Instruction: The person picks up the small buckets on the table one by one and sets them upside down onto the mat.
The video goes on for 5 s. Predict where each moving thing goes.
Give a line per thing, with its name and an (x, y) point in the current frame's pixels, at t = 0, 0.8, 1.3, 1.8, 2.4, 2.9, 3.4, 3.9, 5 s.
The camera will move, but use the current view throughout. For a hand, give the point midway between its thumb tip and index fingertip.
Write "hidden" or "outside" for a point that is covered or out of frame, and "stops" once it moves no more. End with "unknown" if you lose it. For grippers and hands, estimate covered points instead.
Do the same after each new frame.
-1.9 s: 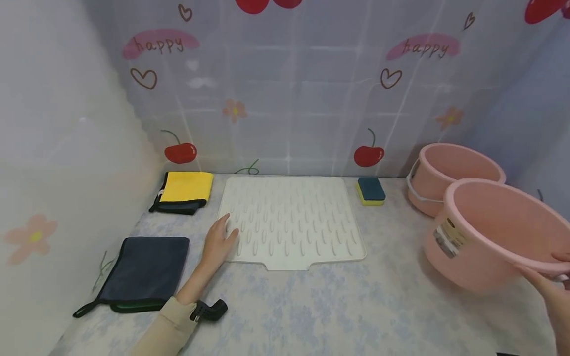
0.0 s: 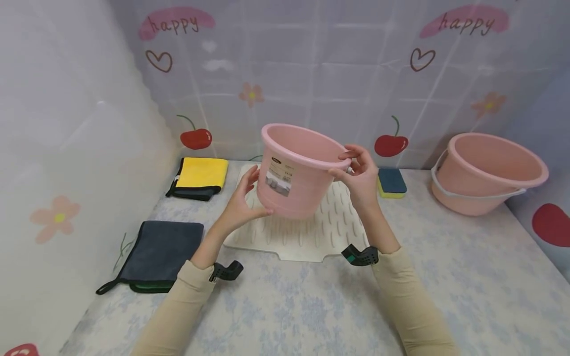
pink plastic bucket: hidden (295, 171) (294, 170) (298, 173) (297, 177) (287, 177) (271, 172) (271, 169) (267, 175)

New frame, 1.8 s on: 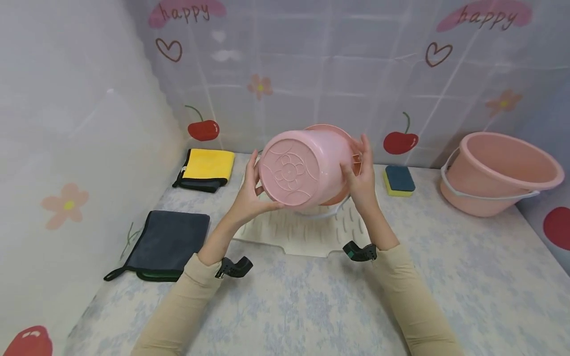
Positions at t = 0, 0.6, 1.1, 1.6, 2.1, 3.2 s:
pink plastic bucket: (308, 168) (306, 173) (296, 171) (280, 166) (279, 164) (275, 170)
left hand: (270, 173) (276, 175) (263, 168) (253, 152) stops
right hand: (351, 146) (349, 150) (331, 163) (308, 155) (305, 147) (298, 155)

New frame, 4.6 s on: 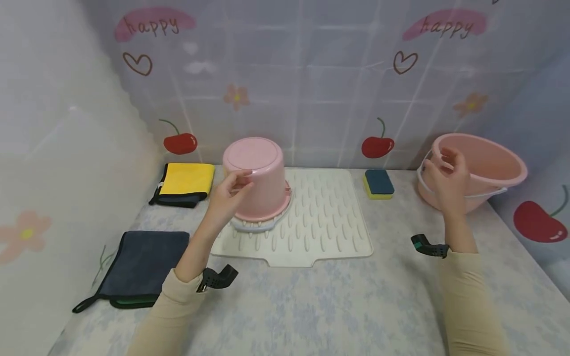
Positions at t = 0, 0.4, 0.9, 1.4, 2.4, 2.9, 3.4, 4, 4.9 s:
pink plastic bucket: (472, 173) (472, 173) (472, 173) (472, 174) (474, 167) (436, 144) (361, 161) (326, 179) (313, 174)
left hand: (255, 179) (278, 195) (284, 201) (285, 202) (287, 203) (288, 203) (286, 198) (279, 184) (266, 177)
right hand: (437, 152) (487, 154) (498, 167) (486, 172) (484, 168) (462, 149) (397, 164) (367, 181) (361, 174)

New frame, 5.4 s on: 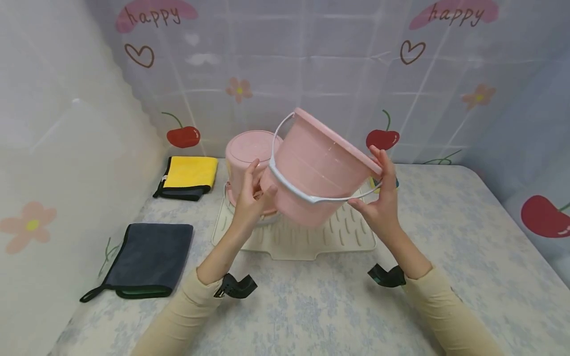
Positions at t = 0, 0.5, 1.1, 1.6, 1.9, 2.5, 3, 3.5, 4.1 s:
pink plastic bucket: (319, 168) (335, 166) (324, 175) (325, 186) (326, 196) (332, 191) (342, 173) stops
left hand: (268, 171) (282, 187) (280, 187) (285, 189) (291, 190) (304, 181) (322, 160) stops
right hand: (368, 174) (396, 153) (366, 163) (359, 176) (357, 178) (359, 170) (365, 151) stops

